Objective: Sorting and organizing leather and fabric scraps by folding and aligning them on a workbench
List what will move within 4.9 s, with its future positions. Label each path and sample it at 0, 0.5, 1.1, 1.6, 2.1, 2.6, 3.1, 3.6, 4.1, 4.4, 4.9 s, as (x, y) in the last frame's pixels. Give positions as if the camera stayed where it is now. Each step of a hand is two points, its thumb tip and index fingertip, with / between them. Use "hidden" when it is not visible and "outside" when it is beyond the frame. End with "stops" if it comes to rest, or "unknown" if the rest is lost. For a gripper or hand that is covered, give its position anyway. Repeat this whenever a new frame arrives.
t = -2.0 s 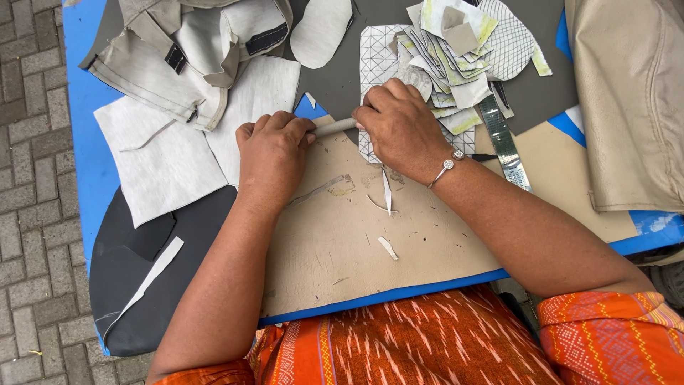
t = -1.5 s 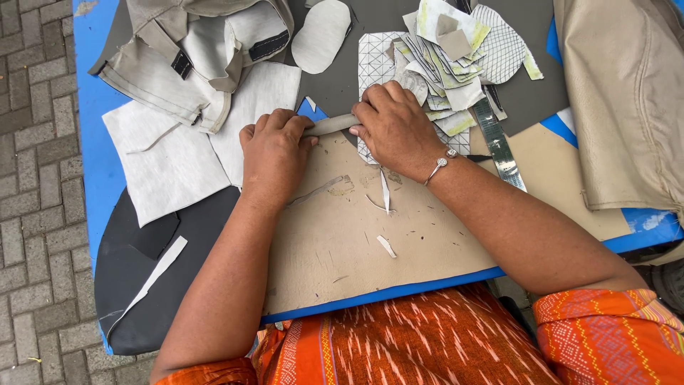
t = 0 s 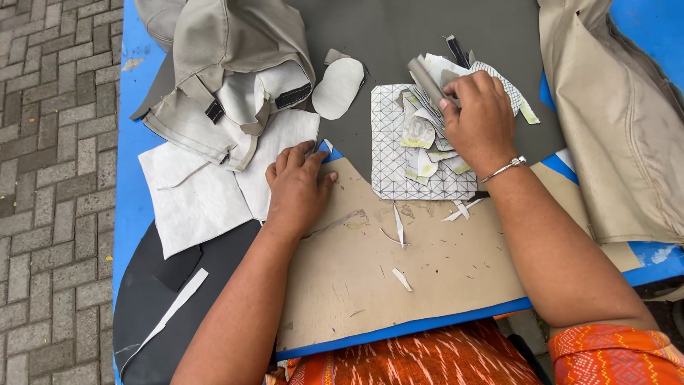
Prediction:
large grey leather piece with grid backing: (433, 90) (389, 209) stops
white oval fabric piece: (338, 88) (335, 89) (338, 151) (336, 168) (341, 152) (341, 152) (341, 152) (338, 159) (327, 153) (328, 140) (327, 137)
small grey strip with white backing: (335, 56) (335, 56) (335, 56) (318, 78) (344, 158) (363, 166) (368, 156) (426, 109) stops
black patch with yellow-edged white backing: hidden hidden hidden hidden hidden hidden hidden hidden (345, 153) (358, 119) (355, 153)
left hand: (332, 177)/(324, 153) (332, 178)/(324, 155) (331, 155)/(314, 128) (324, 164)/(316, 142) (357, 171)/(345, 157) (360, 174)/(353, 171) (341, 166)/(334, 161) (336, 176)/(329, 153) (332, 161)/(322, 143) (342, 160)/(330, 138) (346, 163)/(349, 159)
right hand: (445, 101)/(449, 91) (347, 89)/(353, 54) (345, 146)/(340, 128) (328, 110)/(319, 92) (362, 171)/(351, 164) (368, 172)/(366, 153) (394, 144)/(398, 136) (383, 154)/(377, 155) (370, 168)/(361, 157) (379, 160)/(372, 139) (360, 176)/(358, 160)

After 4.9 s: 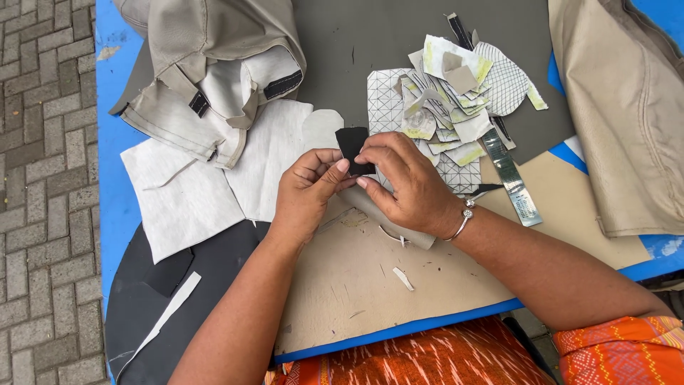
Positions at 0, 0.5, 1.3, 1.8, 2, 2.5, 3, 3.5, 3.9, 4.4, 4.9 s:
large grey leather piece with grid backing: (387, 218) (387, 218) (387, 218) (387, 218) (387, 218) (387, 218) (387, 218) (387, 218) (387, 218) (392, 217) (439, 124)
black patch with yellow-edged white backing: (355, 150) (355, 149) (360, 149) (364, 156) (362, 153) (368, 140) (374, 160) (350, 141) (352, 140) (333, 131) (340, 134)
left hand: (345, 161)/(347, 155) (352, 165)/(350, 155) (358, 168)/(354, 161) (360, 173)/(359, 168) (358, 173)/(358, 171) (340, 167)/(339, 163) (367, 190)/(370, 174) (346, 174)/(336, 143) (343, 184)/(338, 139) (338, 167)/(320, 133) (341, 169)/(333, 130)
right hand: (361, 176)/(358, 159) (365, 170)/(361, 163) (370, 169)/(372, 168) (364, 177)/(368, 159) (369, 171)/(371, 161) (407, 129)/(408, 131) (397, 139)/(397, 139) (369, 178)/(364, 170) (366, 179)/(366, 171) (368, 176)/(365, 159) (378, 164)/(386, 124)

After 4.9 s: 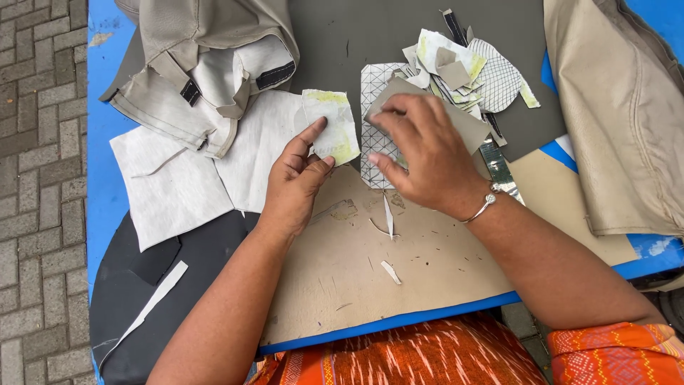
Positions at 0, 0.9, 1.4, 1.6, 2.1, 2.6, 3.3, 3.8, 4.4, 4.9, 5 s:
large grey leather piece with grid backing: (427, 115) (426, 100) (401, 59) (356, 100) (340, 81) stops
black patch with yellow-edged white backing: (330, 126) (344, 146) (346, 146) (348, 155) (341, 149) (355, 150) (345, 146) (352, 139) stops
left hand: (331, 160)/(324, 121) (342, 177)/(351, 162) (340, 174)/(349, 163) (340, 174)/(347, 169) (334, 174)/(339, 174) (331, 174)/(339, 172) (345, 180)/(345, 175) (340, 170)/(344, 164) (341, 174)/(346, 170) stops
right hand: (367, 157)/(376, 116) (437, 117)/(427, 77) (450, 48)/(440, 24) (382, 140)/(375, 114) (362, 183)/(356, 155) (361, 190)/(363, 174) (366, 176)/(369, 171) stops

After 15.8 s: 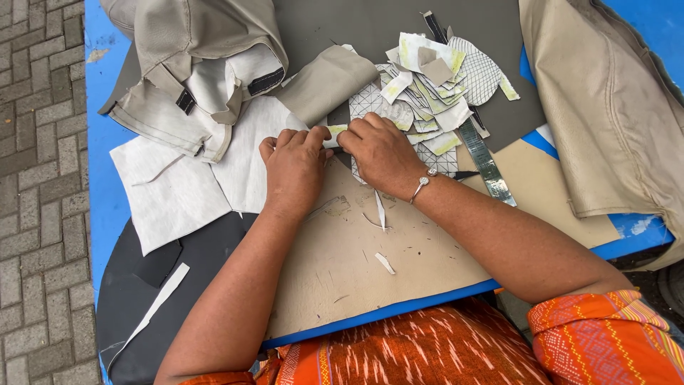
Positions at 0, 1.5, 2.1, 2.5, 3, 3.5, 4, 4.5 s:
black patch with yellow-edged white backing: (336, 138) (333, 143) (328, 131) (326, 138) (323, 145) (326, 141) stops
left hand: (328, 152)/(327, 141) (339, 156)/(331, 150) (323, 138)/(312, 126) (328, 140)/(319, 124) (323, 144)/(312, 127) (324, 139)/(317, 127) (326, 137)/(321, 134) (331, 143)/(329, 135)
right hand: (343, 146)/(347, 145) (345, 149)/(351, 146) (330, 153)/(332, 142) (336, 151)/(334, 131) (334, 154)/(330, 152) (340, 155)/(337, 142) (341, 153)/(336, 134) (340, 149)/(334, 117)

